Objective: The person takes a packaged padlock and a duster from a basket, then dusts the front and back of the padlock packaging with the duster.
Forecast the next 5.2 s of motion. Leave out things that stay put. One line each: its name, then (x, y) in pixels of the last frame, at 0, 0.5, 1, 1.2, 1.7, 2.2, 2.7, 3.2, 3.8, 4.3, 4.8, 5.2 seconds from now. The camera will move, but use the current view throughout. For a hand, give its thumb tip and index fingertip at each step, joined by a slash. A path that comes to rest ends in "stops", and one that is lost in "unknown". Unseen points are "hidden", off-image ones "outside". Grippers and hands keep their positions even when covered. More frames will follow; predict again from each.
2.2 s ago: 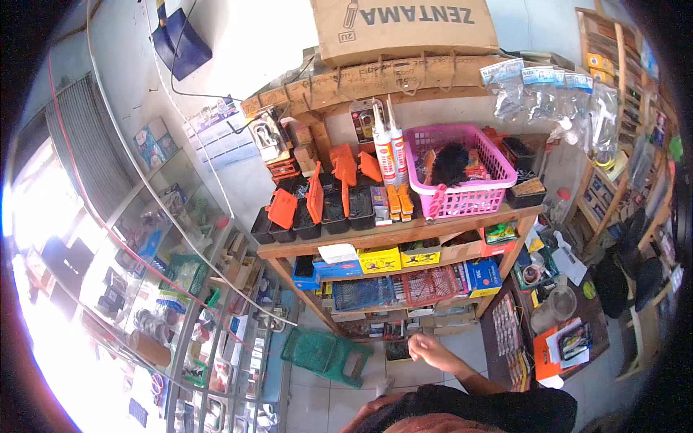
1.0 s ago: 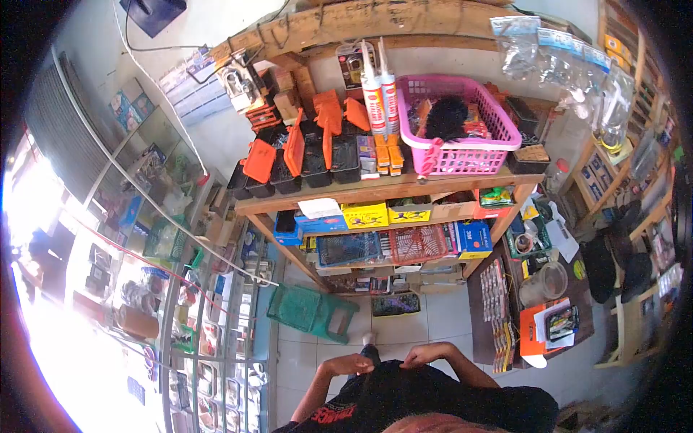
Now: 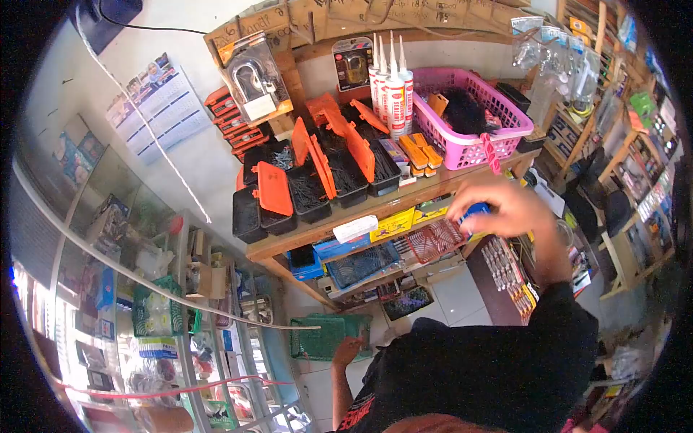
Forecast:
black feather duster with pink handle: (469, 117) (464, 118) (492, 114) (504, 112) (489, 104) (496, 107) (496, 107) (496, 107) (496, 107) (501, 98) (521, 128) (520, 226)
padlock in orange card packaging: (437, 104) (437, 104) (437, 104) (437, 104) (437, 104) (439, 106) (442, 86) (509, 183) (449, 285) (376, 304) (397, 334) (448, 362)
left hand: (363, 342)/(357, 339) (367, 353)/(361, 353) (362, 347)/(354, 347) (374, 340)/(369, 341) (396, 349)/(389, 350) (403, 360)/(396, 362) (400, 359)/(397, 360) (437, 246)/(456, 238) (433, 270)/(462, 272) (355, 290)/(385, 288) (373, 323)/(398, 315) (421, 358)/(444, 344)
right hand: (466, 228)/(457, 216) (465, 130)/(468, 120) (509, 112)/(499, 101) (521, 110)/(510, 99) (504, 113)/(494, 107) (439, 99)/(445, 109) (444, 77)/(445, 82) (514, 176)/(509, 184) (521, 110)/(528, 104) (521, 129)/(524, 130) (531, 183)/(528, 180) (540, 267)/(535, 288)

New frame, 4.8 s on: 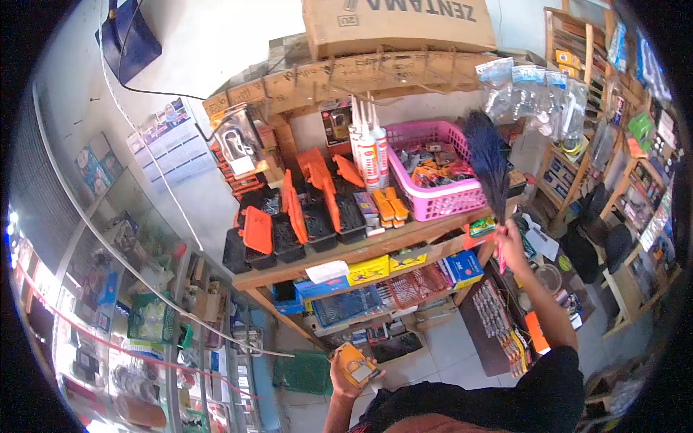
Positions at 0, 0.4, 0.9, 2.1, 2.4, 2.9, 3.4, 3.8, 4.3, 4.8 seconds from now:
black feather duster with pink handle: (491, 175) (488, 272) (463, 319) (364, 405) (363, 406) (367, 374) (359, 376) (355, 362) (353, 377) (373, 380)
padlock in orange card packaging: (355, 366) (408, 399) (410, 406) (312, 403) (314, 401) (307, 358) (302, 349) (302, 349) (303, 348) (339, 347)
left hand: (333, 353)/(358, 349) (380, 392)/(406, 382) (380, 407)/(412, 389) (305, 410)/(316, 390) (303, 409)/(317, 385) (293, 376)/(312, 347) (284, 364)/(308, 332) (285, 367)/(305, 336) (300, 356)/(311, 328) (314, 363)/(339, 328)
right hand: (499, 229)/(497, 227) (510, 312)/(505, 333) (494, 347)/(489, 361) (411, 390)/(409, 392) (414, 387)/(406, 389) (425, 372)/(424, 377) (419, 372)/(414, 373) (418, 371)/(410, 369) (411, 386)/(414, 390) (425, 389)/(425, 390)

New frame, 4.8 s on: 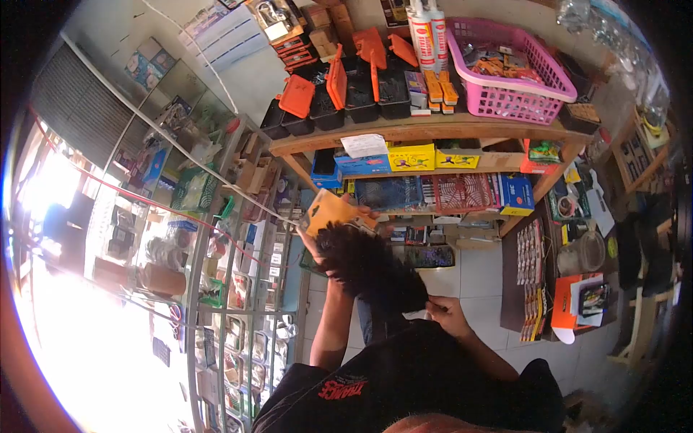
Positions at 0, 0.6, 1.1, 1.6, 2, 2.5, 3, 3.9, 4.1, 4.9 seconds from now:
black feather duster with pink handle: (378, 274) (394, 289) (406, 274) (400, 266) (404, 256) (399, 253) (401, 250) (388, 259) (379, 265) (428, 257)
padlock in orange card packaging: (338, 216) (328, 231) (320, 238) (329, 235) (347, 234) (350, 232) (353, 233) (368, 213) (370, 210) (395, 279)
left hand: (306, 226)/(345, 196) (291, 228)/(329, 200) (287, 233)/(320, 205) (293, 233)/(329, 204) (316, 220)/(352, 199) (331, 215)/(369, 198) (337, 214)/(369, 197) (343, 217)/(368, 198) (354, 219)/(382, 205) (385, 239)/(416, 238)
right hand: (425, 304)/(425, 307) (446, 313)/(446, 308) (454, 308)/(458, 312) (448, 306)/(447, 299) (446, 300)/(446, 302) (440, 309)/(439, 313) (436, 308)/(435, 313) (430, 309)/(429, 309) (429, 309)/(428, 305) (478, 279)/(478, 283)

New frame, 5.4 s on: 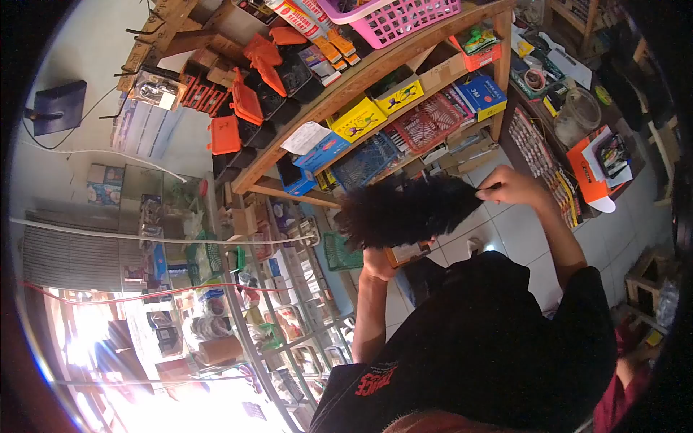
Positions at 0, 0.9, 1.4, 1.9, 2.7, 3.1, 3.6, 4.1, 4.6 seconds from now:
black feather duster with pink handle: (419, 209) (423, 210) (398, 223) (376, 229) (381, 216) (382, 209) (372, 212) (399, 209) (402, 209)
padlock in orange card packaging: (403, 251) (368, 247) (384, 260) (404, 255) (411, 250) (406, 246) (397, 250) (351, 235) (342, 222)
left hand: (371, 218)/(414, 209) (342, 222)/(362, 203) (341, 243)/(358, 220) (373, 237)/(405, 211) (379, 220)/(424, 211) (380, 216)/(412, 203) (363, 219)/(390, 202) (318, 222)/(342, 199) (309, 219)/(333, 192)
right hand: (480, 196)/(493, 202) (486, 199)/(494, 203) (466, 211)/(471, 212) (443, 220)/(447, 218) (443, 209)/(446, 191) (447, 207)/(449, 195) (439, 218)/(445, 218) (460, 211)/(470, 218) (464, 219)/(474, 226)

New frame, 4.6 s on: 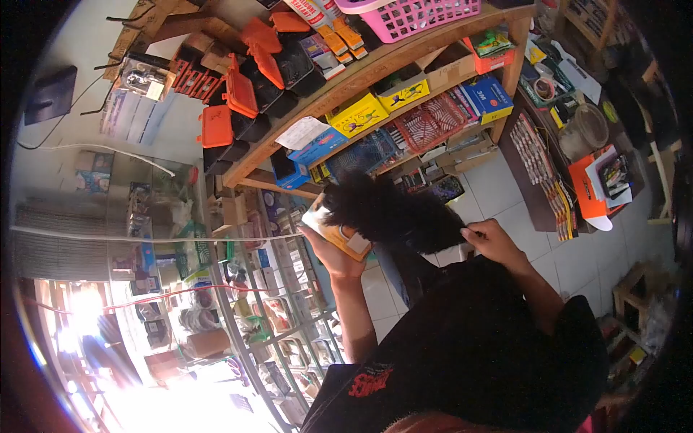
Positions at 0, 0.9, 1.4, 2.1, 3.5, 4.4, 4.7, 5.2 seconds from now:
black feather duster with pink handle: (401, 216) (403, 249) (400, 227) (440, 183) (352, 263) (335, 293) (339, 280) (333, 273)
padlock in orange card packaging: (338, 229) (324, 221) (323, 215) (350, 226) hidden hidden (300, 312) (299, 304)
left hand: (303, 225)/(330, 196) (297, 227)/(313, 196) (293, 229)/(317, 192) (328, 219)/(349, 206) (294, 274)/(301, 246) (287, 314)/(284, 288) (285, 310)/(281, 287) (282, 308)/(282, 282)
right hand: (464, 233)/(473, 239) (460, 255)/(473, 258) (459, 244)/(468, 250) (483, 224)/(490, 234) (419, 273)/(403, 261) (384, 290)/(375, 284) (390, 279)/(396, 284) (390, 281)/(388, 283)

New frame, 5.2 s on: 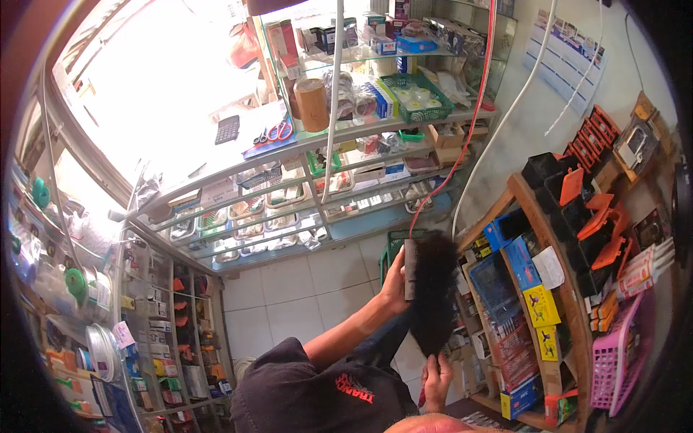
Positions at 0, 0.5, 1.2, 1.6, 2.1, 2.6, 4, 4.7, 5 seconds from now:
black feather duster with pink handle: (433, 300) (448, 313) (451, 331) (425, 346) (438, 336) (454, 331) (437, 325) (445, 338) (557, 376)
padlock in orange card packaging: (410, 271) (432, 274) (452, 273) (460, 289) (459, 299) (457, 308) (469, 301) (456, 303) (450, 305)
left hand: (405, 249)/(436, 253) (428, 251)/(459, 259) (441, 257)/(470, 267) (448, 270)/(474, 281) (458, 286)/(477, 291) (468, 288)/(483, 292) (454, 282)/(470, 284) (458, 293)/(472, 297) (447, 283)/(464, 291)
right hand: (428, 359)/(423, 355) (438, 369)/(433, 365) (443, 386)/(439, 398) (431, 396)/(426, 393) (429, 387)/(424, 381) (436, 381)/(429, 381) (430, 372)/(422, 372) (431, 386)/(430, 380) (520, 427)/(529, 416)

